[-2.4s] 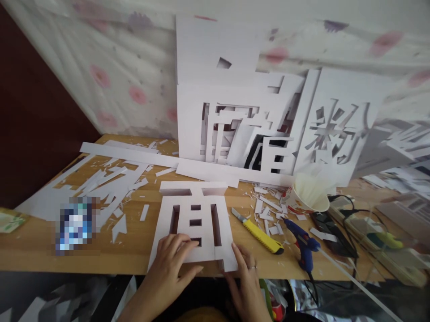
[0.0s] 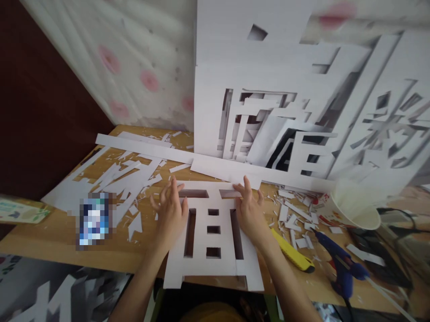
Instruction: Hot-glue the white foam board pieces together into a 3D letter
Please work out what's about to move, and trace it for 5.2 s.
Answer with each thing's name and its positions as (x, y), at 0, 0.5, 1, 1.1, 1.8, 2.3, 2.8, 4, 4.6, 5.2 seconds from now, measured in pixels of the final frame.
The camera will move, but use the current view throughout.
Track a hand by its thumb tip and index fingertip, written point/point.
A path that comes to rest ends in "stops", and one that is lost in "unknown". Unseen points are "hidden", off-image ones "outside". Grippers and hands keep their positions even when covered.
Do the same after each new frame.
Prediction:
left hand: (183, 198)/(173, 176) (184, 199)/(173, 176) (185, 196)/(185, 176) (193, 190)/(194, 175) (208, 195)/(214, 184) (204, 166)/(199, 153) (200, 164)/(195, 154) (215, 168)/(214, 166) (212, 169)/(213, 166) (201, 159)/(202, 158)
right hand: (241, 198)/(244, 176) (242, 200)/(241, 173) (246, 188)/(244, 168) (249, 185)/(243, 166) (222, 201)/(212, 187) (232, 161)/(225, 155) (220, 167)/(218, 160) (221, 168)/(219, 169) (225, 171)/(223, 169) (222, 161)/(220, 156)

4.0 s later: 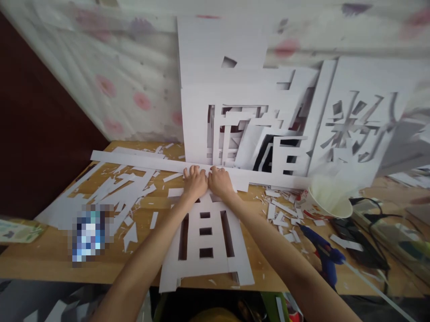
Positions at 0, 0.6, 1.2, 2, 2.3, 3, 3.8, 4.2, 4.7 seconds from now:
left hand: (205, 174)/(205, 173) (202, 175)/(204, 173) (192, 167)/(193, 166) (194, 213)/(196, 200) (202, 232)/(206, 208) (188, 209)/(189, 189) (210, 234)/(207, 208) (197, 230)/(196, 209) (188, 211)/(180, 195)
right hand: (211, 174)/(210, 175) (215, 176)/(213, 175) (211, 167)/(209, 163) (210, 209)/(207, 197) (206, 226)/(206, 206) (231, 202)/(226, 186) (211, 223)/(213, 204) (217, 228)/(219, 208) (214, 213)/(220, 197)

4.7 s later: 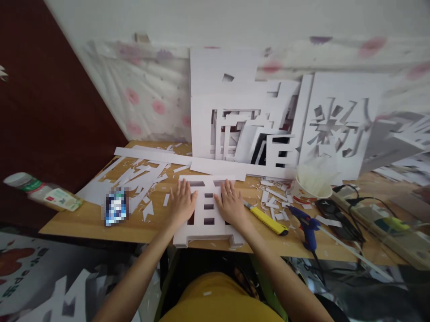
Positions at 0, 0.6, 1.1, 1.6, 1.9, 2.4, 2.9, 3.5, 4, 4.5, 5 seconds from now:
white 3D foam board character: (208, 209) (208, 209) (209, 208) (207, 206) (208, 201) (210, 199) (209, 196) (210, 192) stops
left hand: (195, 191)/(188, 180) (180, 246)/(167, 204) (183, 244)/(177, 225) (184, 236)/(166, 214) (184, 227)/(164, 208) (185, 223)/(164, 204) (183, 215)/(161, 198) (185, 210)/(164, 193) (184, 206)/(165, 189) (186, 207)/(167, 190) (187, 209)/(169, 192)
right hand: (216, 193)/(221, 183) (244, 225)/(246, 206) (250, 242)/(246, 238) (230, 263)/(237, 243) (210, 263)/(206, 251) (188, 234)/(185, 238) (219, 228)/(212, 222) (231, 222)/(229, 233) (193, 236)/(190, 223) (214, 251)/(224, 226) (308, 303)/(293, 284)

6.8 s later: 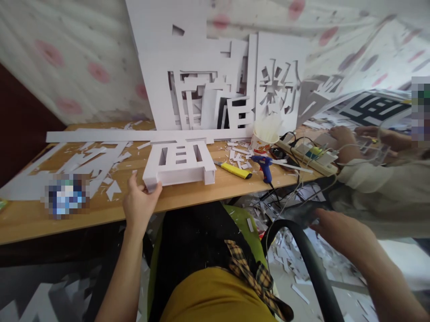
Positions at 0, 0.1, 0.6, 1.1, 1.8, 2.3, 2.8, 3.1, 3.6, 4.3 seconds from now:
left hand: (160, 183)/(136, 172) (162, 188)/(138, 177) (164, 186)/(145, 177) (165, 190)/(150, 182) (165, 189)/(151, 180) (166, 186)/(151, 181) (164, 186)/(154, 183) (164, 185)/(153, 181) (163, 166)/(153, 160) (165, 168)/(152, 160)

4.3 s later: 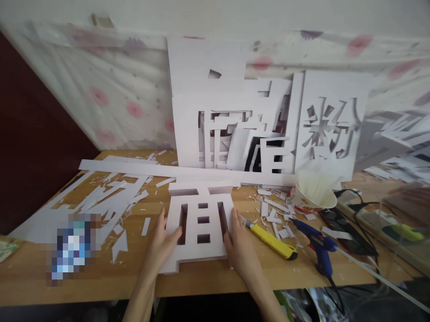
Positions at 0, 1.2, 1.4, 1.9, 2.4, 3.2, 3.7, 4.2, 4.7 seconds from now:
white 3D foam board character: (202, 223) (200, 243) (203, 251) (194, 248) (198, 248) (201, 244) (198, 249) (198, 240) (199, 237)
left hand: (179, 224)/(167, 207) (165, 238)/(148, 217) (165, 243)/(149, 222) (163, 246)/(151, 223) (169, 245)/(162, 224) (168, 245)/(157, 224) (168, 251)/(152, 229) (172, 247)/(164, 223) (166, 246)/(152, 225)
right hand: (228, 230)/(231, 207) (251, 222)/(244, 209) (253, 226)/(252, 221) (417, 297)/(380, 265) unknown

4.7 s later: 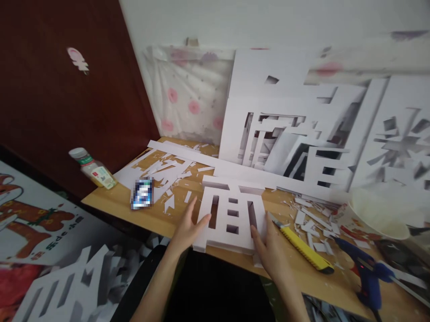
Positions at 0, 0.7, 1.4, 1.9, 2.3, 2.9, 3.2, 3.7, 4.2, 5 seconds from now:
left hand: (205, 212)/(195, 196) (211, 207)/(203, 191) (222, 203)/(217, 190) (212, 201)/(217, 189) (213, 192)/(217, 181) (220, 235)/(215, 209) (214, 228)/(214, 207) (140, 199)/(133, 202) (156, 196)/(131, 187) (219, 212)/(215, 195)
right hand: (253, 226)/(263, 211) (258, 228)/(258, 210) (242, 211)/(248, 200) (238, 214)/(245, 201) (299, 221)/(291, 201) (257, 246)/(265, 224) (245, 256)/(262, 219) (244, 245)/(255, 219) (248, 245)/(253, 220) (258, 231)/(273, 207)

